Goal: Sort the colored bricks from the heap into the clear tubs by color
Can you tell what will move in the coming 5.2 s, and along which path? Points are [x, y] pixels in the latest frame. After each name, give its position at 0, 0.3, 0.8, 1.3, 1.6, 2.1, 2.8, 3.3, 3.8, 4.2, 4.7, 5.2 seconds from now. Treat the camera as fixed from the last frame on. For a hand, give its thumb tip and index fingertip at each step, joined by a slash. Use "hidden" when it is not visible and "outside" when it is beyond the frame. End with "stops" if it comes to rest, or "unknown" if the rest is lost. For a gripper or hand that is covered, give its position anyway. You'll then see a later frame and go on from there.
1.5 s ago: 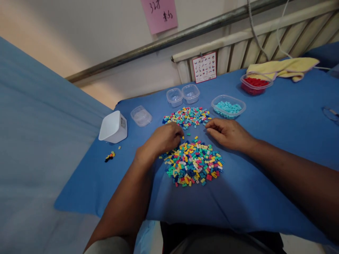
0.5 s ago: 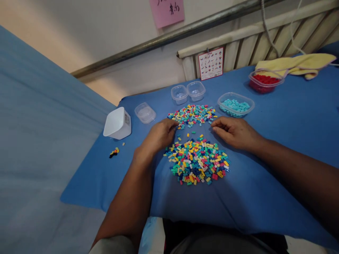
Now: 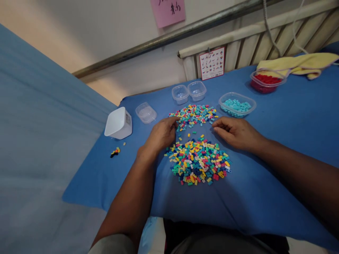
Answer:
left hand: [173, 128]/[181, 120] [177, 128]/[186, 121] [176, 131]/[186, 124] [170, 131]/[180, 124] [171, 132]/[182, 126] [171, 132]/[181, 122] [175, 134]/[178, 135] [183, 131]/[190, 127] [184, 133]/[190, 132] [204, 115]/[208, 115] [212, 95]/[219, 91] [177, 124]/[181, 125]

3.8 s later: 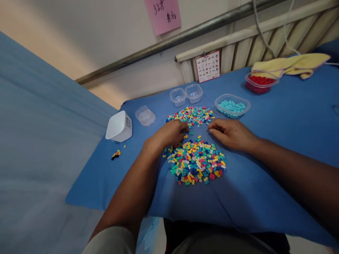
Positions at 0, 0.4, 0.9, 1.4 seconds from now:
left hand: [182, 135]/[188, 134] [200, 117]/[204, 117] [208, 97]/[214, 94] [175, 127]/[179, 127]

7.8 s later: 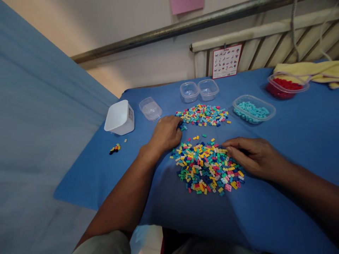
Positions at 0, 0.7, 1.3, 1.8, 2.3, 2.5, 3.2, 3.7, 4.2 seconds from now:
left hand: [177, 130]/[182, 122] [180, 131]/[186, 124] [185, 135]/[188, 131] [184, 135]/[187, 134] [187, 129]/[187, 127] [190, 127]/[190, 125] [236, 94]/[239, 91] [183, 125]/[188, 124] [183, 126]/[185, 121]
right hand: [229, 150]/[221, 149] [228, 151]/[221, 149] [228, 151]/[221, 150] [228, 151]/[222, 150] [228, 144]/[221, 144] [227, 143]/[220, 143] [227, 141]/[219, 143] [226, 144]/[220, 145] [227, 146]/[219, 145]

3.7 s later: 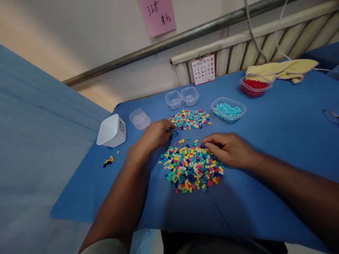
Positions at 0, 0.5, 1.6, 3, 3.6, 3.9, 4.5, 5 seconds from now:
left hand: [170, 132]/[175, 130] [170, 133]/[172, 128] [175, 135]/[178, 132] [168, 136]/[174, 134] [206, 117]/[212, 115] [221, 101]/[228, 97] [164, 136]/[168, 133] [169, 140]/[173, 137]
right hand: [206, 146]/[202, 147] [207, 147]/[201, 147] [207, 148]/[201, 148] [208, 143]/[202, 143] [208, 139]/[203, 139] [208, 136]/[203, 137] [209, 137]/[205, 136] [210, 136]/[210, 133]

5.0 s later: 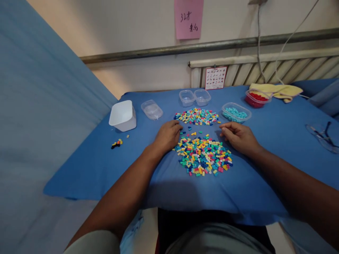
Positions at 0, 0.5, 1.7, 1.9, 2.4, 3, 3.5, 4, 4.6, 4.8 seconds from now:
left hand: [180, 130]/[183, 129] [180, 130]/[183, 128] [186, 136]/[192, 133] [191, 137]/[195, 135] [187, 133]/[191, 131] [186, 115]/[182, 109] [206, 114]/[203, 109] [217, 127]/[215, 116] [200, 136]/[202, 125] [196, 130]/[196, 120]
right hand: [221, 129]/[219, 129] [221, 131]/[218, 130] [220, 134]/[217, 132] [217, 135]/[214, 134] [200, 127]/[196, 124] [203, 129]/[197, 123] [228, 127]/[221, 131] [220, 135]/[214, 124] [218, 137]/[214, 126] [215, 138]/[210, 124]

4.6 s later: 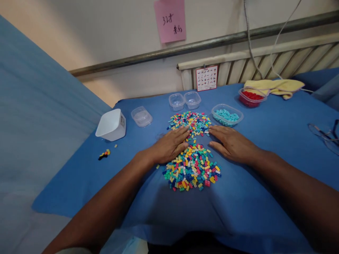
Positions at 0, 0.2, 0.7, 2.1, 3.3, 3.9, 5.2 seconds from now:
left hand: [187, 145]/[191, 132] [183, 139]/[185, 127] [182, 146]/[188, 138] [171, 142]/[175, 142] [172, 134]/[175, 134] [174, 134]/[176, 135] [213, 105]/[219, 102]
right hand: [209, 145]/[205, 132] [204, 146]/[199, 130] [201, 146]/[193, 135] [213, 150]/[206, 149] [208, 149]/[208, 154] [208, 150]/[208, 154] [206, 144]/[215, 151]

